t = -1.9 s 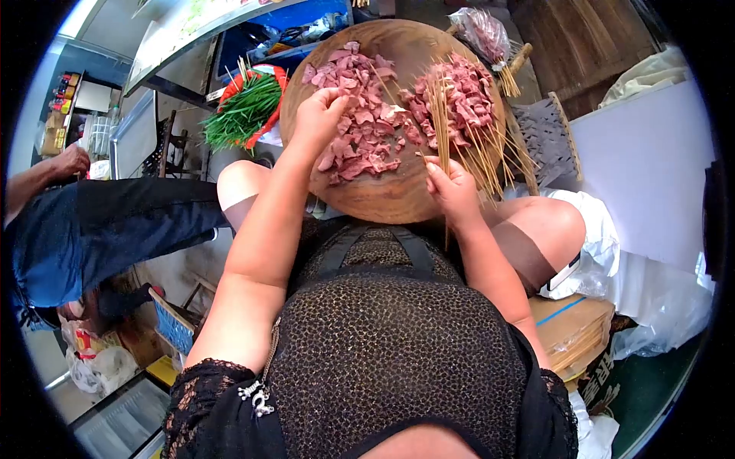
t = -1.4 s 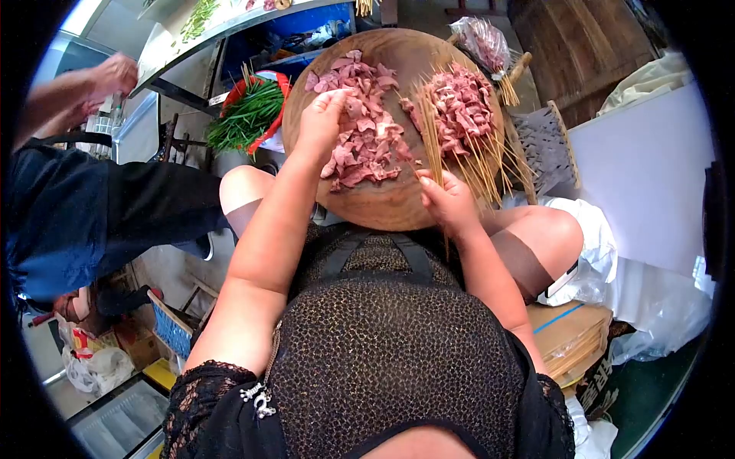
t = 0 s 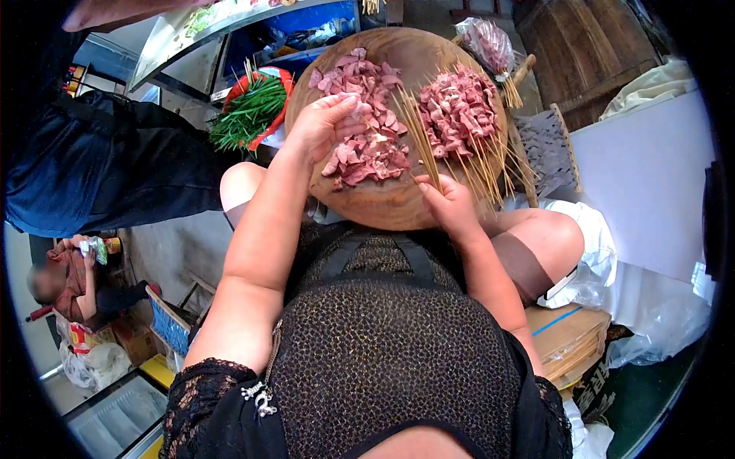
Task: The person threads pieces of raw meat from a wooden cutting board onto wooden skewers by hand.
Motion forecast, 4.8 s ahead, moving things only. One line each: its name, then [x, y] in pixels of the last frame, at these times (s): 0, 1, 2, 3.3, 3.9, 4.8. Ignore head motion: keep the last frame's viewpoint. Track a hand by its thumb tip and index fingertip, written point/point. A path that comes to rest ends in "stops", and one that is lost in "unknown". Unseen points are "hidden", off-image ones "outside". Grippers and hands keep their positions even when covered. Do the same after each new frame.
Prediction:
bundle of wooden skewers: [424, 148] [445, 149] [425, 152] [430, 149] [435, 149] [459, 140]
wooden skewer with meat: [390, 146] [406, 139] [383, 148] [391, 141] [400, 138] [419, 110]
piece of raw meat: hidden [352, 107] [341, 100] [360, 96] [376, 101] [405, 81]
left hand: [353, 95]/[358, 98] [353, 113]/[354, 109] [338, 99]/[345, 100] [350, 86]/[360, 81] [367, 93]/[379, 91] [341, 82]/[372, 82]
right hand: [422, 187]/[417, 182] [434, 179]/[427, 172] [424, 189]/[418, 185] [423, 185]/[418, 178] [423, 178]/[417, 172] [445, 166]/[440, 160]

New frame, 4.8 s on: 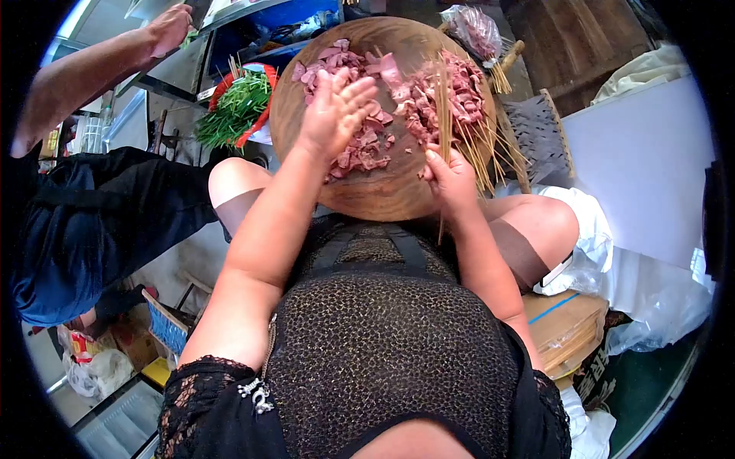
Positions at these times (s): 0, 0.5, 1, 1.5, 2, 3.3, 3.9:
bundle of wooden skewers: [444, 126] [503, 119] [467, 125] [410, 133] [412, 133] [416, 133] [423, 137]
wooden skewer with meat: [402, 98] [454, 107] hidden hidden hidden hidden hidden
piece of raw meat: hidden hidden [381, 125] [339, 102] [337, 86] [359, 94] [358, 90]
left hand: [321, 73]/[354, 72] [328, 101]/[330, 95] [368, 128]/[380, 119] [333, 94]/[339, 91] [337, 90]/[332, 76] [354, 94]/[352, 82] [348, 85]/[362, 86]
right hand: [431, 153]/[426, 148] [480, 161]/[476, 146] [460, 163]/[447, 169] [416, 167]/[407, 174] [410, 171]/[404, 163] stops

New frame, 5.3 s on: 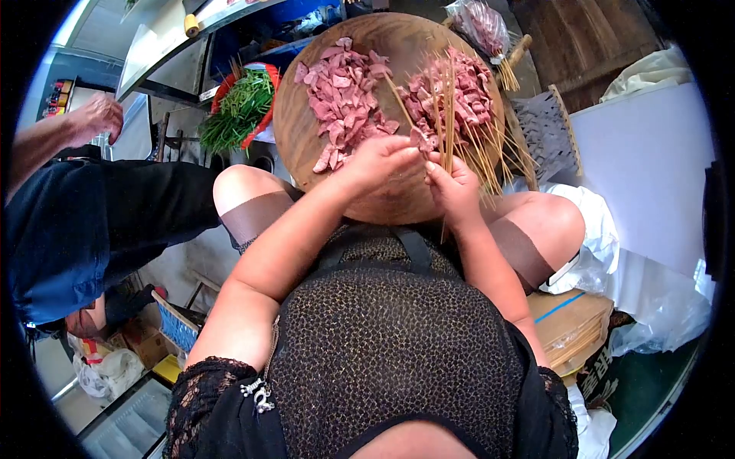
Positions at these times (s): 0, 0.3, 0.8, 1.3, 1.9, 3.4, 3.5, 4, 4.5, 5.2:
bundle of wooden skewers: [448, 133] [453, 131] [419, 141] [420, 141] [424, 143] [415, 142] [415, 142] [421, 141] [427, 140] [411, 143]
wooden skewer with meat: [408, 117] [415, 112] [381, 138] [384, 140] [390, 141] [381, 143] [381, 143] [387, 143] [391, 143] [381, 144]
piece of raw meat: [420, 141] [428, 135] [402, 160] [404, 161] [405, 159] [398, 161] [399, 161] [402, 159] [405, 155] hidden
piece of raw meat: hidden [382, 123] [339, 101] [347, 104] [367, 109] hidden hidden hidden hidden hidden
piece of raw meat: hidden hidden hidden hidden hidden [337, 101] [340, 101] [353, 101] [369, 107] hidden
left hand: [413, 153]/[418, 152] [385, 136]/[389, 128] [335, 94]/[344, 89] [340, 95]/[349, 95] [359, 99]/[367, 101] [329, 93]/[346, 93] [333, 94]/[345, 94] [344, 93]/[355, 93] [367, 108]/[375, 104] [362, 102]/[367, 101]
right hand: [431, 165]/[428, 157] [435, 162]/[433, 155] [414, 178]/[411, 171] [415, 180]/[412, 173] [415, 178]/[413, 170] [411, 180]/[408, 173] [413, 181]/[410, 174] [413, 178]/[410, 170] [414, 172]/[411, 164] [405, 182]/[398, 177]

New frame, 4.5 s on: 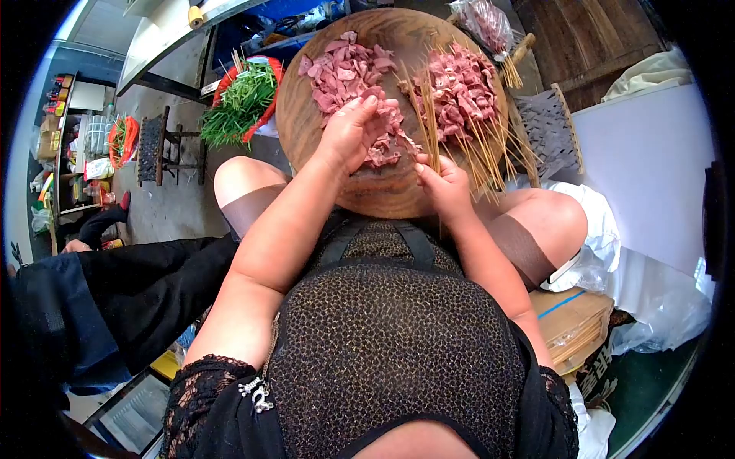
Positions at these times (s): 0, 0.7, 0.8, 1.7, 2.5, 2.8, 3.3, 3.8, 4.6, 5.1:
bundle of wooden skewers: [432, 133] [416, 136] [415, 135] [429, 133] [412, 140] [413, 137] [417, 135] [492, 112] [430, 129] [429, 137]
wooden skewer with meat: [396, 135] [386, 136] [386, 135] [384, 125] [369, 136] [372, 135] [379, 136] [465, 89] hidden hidden
wooden skewer with meat: hidden hidden hidden hidden hidden hidden hidden hidden [414, 119] [393, 132]
piece of raw meat: hidden hidden hidden [329, 111] [325, 87] [329, 89] [353, 102] hidden hidden hidden
left hand: [372, 99]/[380, 96] [367, 93]/[373, 93] [371, 96]/[376, 96] [326, 112]/[330, 102] [316, 84]/[323, 80] [317, 83]/[325, 83] [345, 96]/[353, 94] [361, 89]/[364, 82] [385, 104]/[383, 99] [354, 88]/[363, 85]
right hand: [419, 165]/[416, 157] [410, 174]/[402, 170] [410, 174]/[402, 169] [424, 167]/[416, 162] [414, 179]/[407, 175] [415, 178]/[409, 173] [418, 176]/[413, 171] [480, 142]/[480, 126] [434, 165]/[427, 173] [424, 171]/[418, 167]

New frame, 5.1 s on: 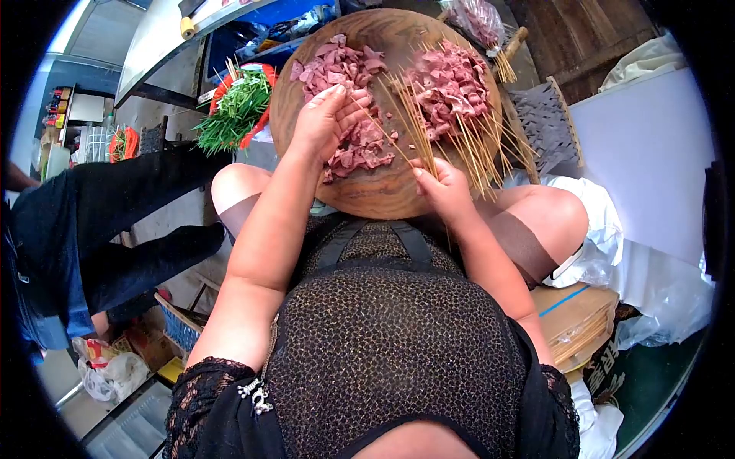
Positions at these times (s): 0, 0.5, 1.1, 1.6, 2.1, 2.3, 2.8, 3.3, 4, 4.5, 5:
bundle of wooden skewers: [420, 137] [421, 136] [421, 135] [440, 130] [415, 136] [416, 136] [418, 140] [416, 136] [440, 131] [440, 134] [416, 136]
wooden skewer with meat: [384, 133] [386, 134] [391, 132] [402, 112] [379, 134] [381, 134] [383, 144] [389, 146] [399, 113] [400, 116] [381, 137]
piece of raw meat: [346, 92] [353, 94] [388, 133] [417, 133] [393, 148] [395, 148] [397, 157] [395, 153] [412, 133] [412, 135] [392, 148]
piece of raw meat: hidden hidden hidden [377, 124] [345, 98] [349, 101] [355, 116] [381, 131] [406, 124] [406, 127] hidden
piece of raw meat: hidden hidden hidden hidden hidden hidden hidden hidden [367, 115] [364, 123] [343, 112]
left hand: [342, 91]/[351, 87] [345, 91]/[357, 90] [380, 118]/[390, 126] [380, 136]/[372, 128] [339, 95]/[344, 90] [341, 99]/[349, 94] [344, 106]/[355, 110] [367, 117]/[384, 123] [363, 134]/[364, 116] [368, 130]/[351, 128] [341, 116]/[339, 112]
right hand: [416, 171]/[411, 167] [417, 171]/[413, 164] [416, 169]/[411, 163] [428, 158]/[423, 152] [412, 171]/[407, 167] [414, 170]/[410, 166] [422, 175]/[416, 170] [417, 174]/[411, 167] [429, 159]/[423, 153] [428, 162]/[424, 156] [414, 172]/[407, 167]

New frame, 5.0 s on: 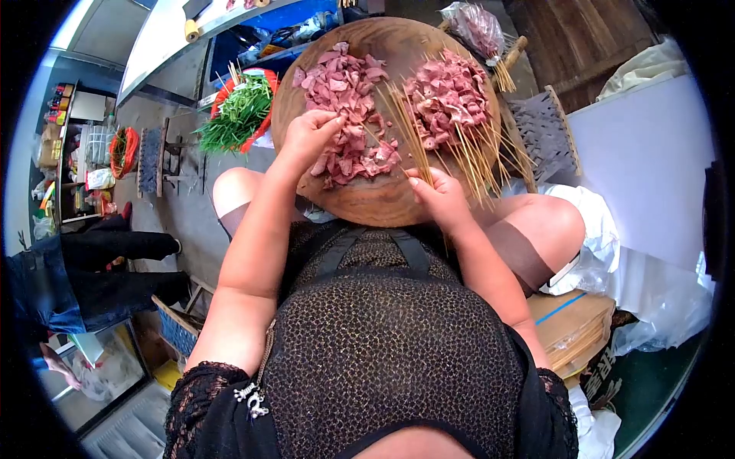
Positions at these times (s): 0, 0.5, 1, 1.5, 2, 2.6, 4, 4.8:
bundle of wooden skewers: [416, 145] [415, 146] [417, 148] [415, 147] [440, 138] [435, 144] [413, 145] [416, 143]
wooden skewer with meat: [381, 146] [381, 147] [381, 148] [386, 149] [403, 121] [395, 129] [378, 148] [386, 147]
piece of raw meat: [392, 156] [391, 157] [392, 160] [395, 160] [411, 138] [406, 144] [390, 160] [392, 156]
piece of raw meat: [345, 119] [339, 109] [351, 116] [363, 116] [400, 121] [392, 125] hidden hidden
piece of raw meat: hidden hidden hidden hidden hidden [357, 123] [348, 113] [356, 106]
left hand: [342, 124]/[340, 120] [333, 104]/[343, 104] [342, 107]/[351, 109] [351, 108]/[365, 109] [355, 119]/[357, 109] [353, 131]/[360, 124] [348, 107]/[355, 107] [348, 103]/[360, 100]
right hand: [413, 180]/[407, 175] [413, 182]/[408, 178] [415, 182]/[410, 177] [413, 182]/[408, 176] [428, 168]/[422, 160] [424, 173]/[418, 165] [413, 183]/[408, 177] [411, 179]/[408, 172]

